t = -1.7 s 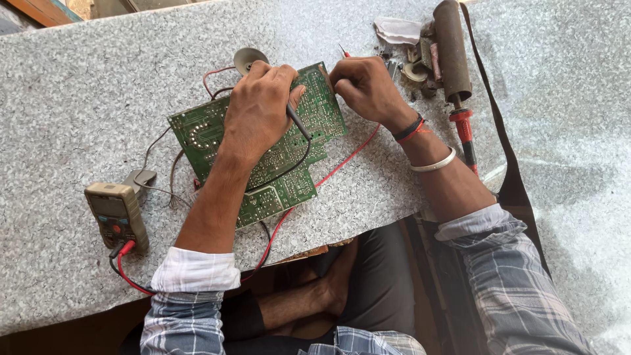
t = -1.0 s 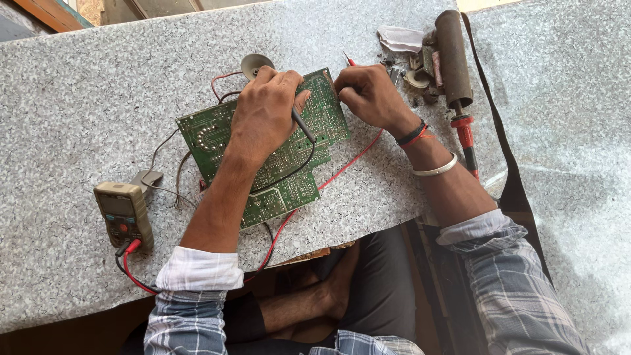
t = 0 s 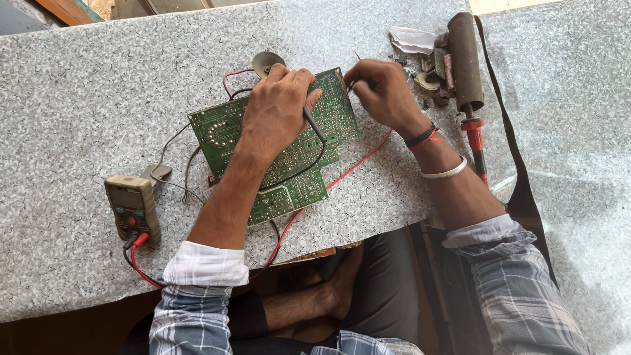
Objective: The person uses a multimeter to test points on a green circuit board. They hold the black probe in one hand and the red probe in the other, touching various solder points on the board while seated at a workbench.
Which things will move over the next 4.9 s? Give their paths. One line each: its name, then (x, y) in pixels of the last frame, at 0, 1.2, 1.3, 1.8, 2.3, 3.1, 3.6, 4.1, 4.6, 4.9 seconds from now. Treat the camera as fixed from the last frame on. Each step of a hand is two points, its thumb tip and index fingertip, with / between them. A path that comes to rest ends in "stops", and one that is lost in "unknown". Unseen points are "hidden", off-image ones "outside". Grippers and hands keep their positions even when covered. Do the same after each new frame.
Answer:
small black electronic component: (351, 86) (345, 64) (345, 63) (339, 72) (336, 72) stops
right hand: (363, 80)/(349, 84) (347, 67)/(347, 61) (345, 65)/(346, 57) (344, 75)/(341, 72) (341, 78)/(340, 74) (343, 72)/(343, 65) (340, 70)/(336, 59) (337, 73)/(332, 64) (337, 72)/(332, 64) (345, 68)/(340, 59)

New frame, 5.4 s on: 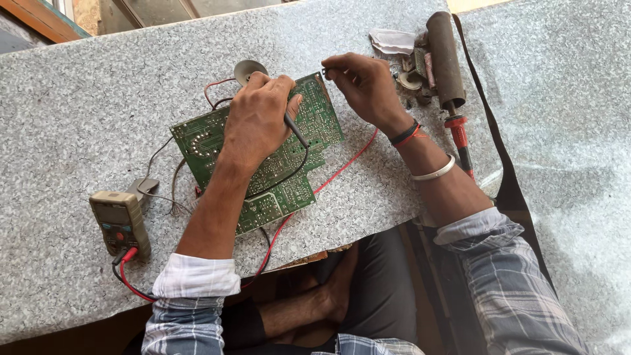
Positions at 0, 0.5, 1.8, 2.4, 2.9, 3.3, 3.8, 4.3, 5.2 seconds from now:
right hand: (331, 73)/(326, 63) (329, 80)/(323, 70) (325, 83)/(318, 69) (329, 78)/(323, 69) (325, 85)/(319, 77) (324, 87)/(319, 79) (332, 76)/(326, 70) (338, 89)/(328, 89) (336, 91)/(328, 92)

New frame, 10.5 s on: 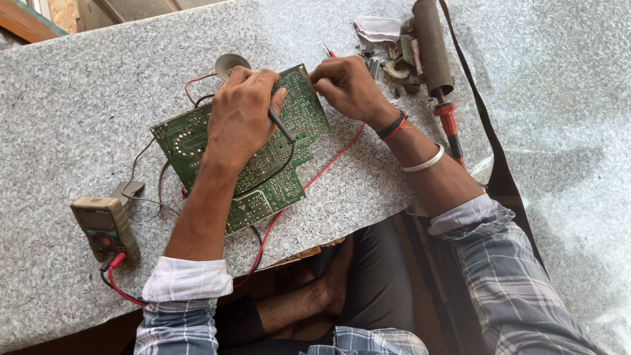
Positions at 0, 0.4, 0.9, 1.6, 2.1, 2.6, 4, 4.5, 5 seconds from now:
small black electronic component: (314, 86) (318, 85) hidden hidden (316, 82) hidden (315, 60) (309, 64) (310, 64)
black multimeter probe: (278, 122) (279, 121) (277, 122) (278, 123) (281, 122) (280, 120) (288, 121) (290, 120) (294, 119)
left hand: (285, 90)/(274, 83) (287, 90)/(275, 83) (285, 89)/(275, 82) (285, 90)/(273, 83) (287, 89)/(275, 82) (287, 89)/(275, 83) (290, 89)/(279, 81) (293, 90)/(278, 70) (298, 91)/(283, 74)
right hand: (324, 82)/(310, 86) (326, 79)/(312, 85) (321, 82)/(310, 87) (321, 81)/(309, 85) (321, 80)/(312, 82) (320, 83)/(313, 85) (320, 64)/(314, 52) (314, 68)/(309, 58) (314, 67)/(307, 60)

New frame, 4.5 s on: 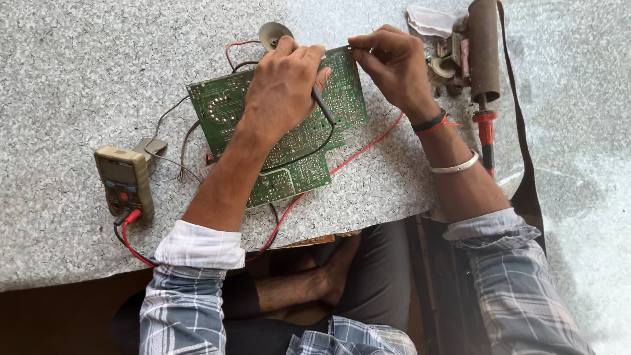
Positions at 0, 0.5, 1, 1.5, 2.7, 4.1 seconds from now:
small black electronic component: (350, 47) (352, 48) (353, 48) (349, 45) (358, 53) (353, 69)
left hand: (329, 72)/(318, 49) (333, 74)/(321, 53) (335, 74)/(321, 56) (335, 75)/(322, 54) (332, 85)/(346, 52) (335, 87)/(342, 50)
right hand: (354, 52)/(351, 41) (355, 52)/(350, 42) (355, 51)/(351, 42) (356, 49)/(352, 42) (360, 54)/(359, 51) (355, 72)/(359, 68)

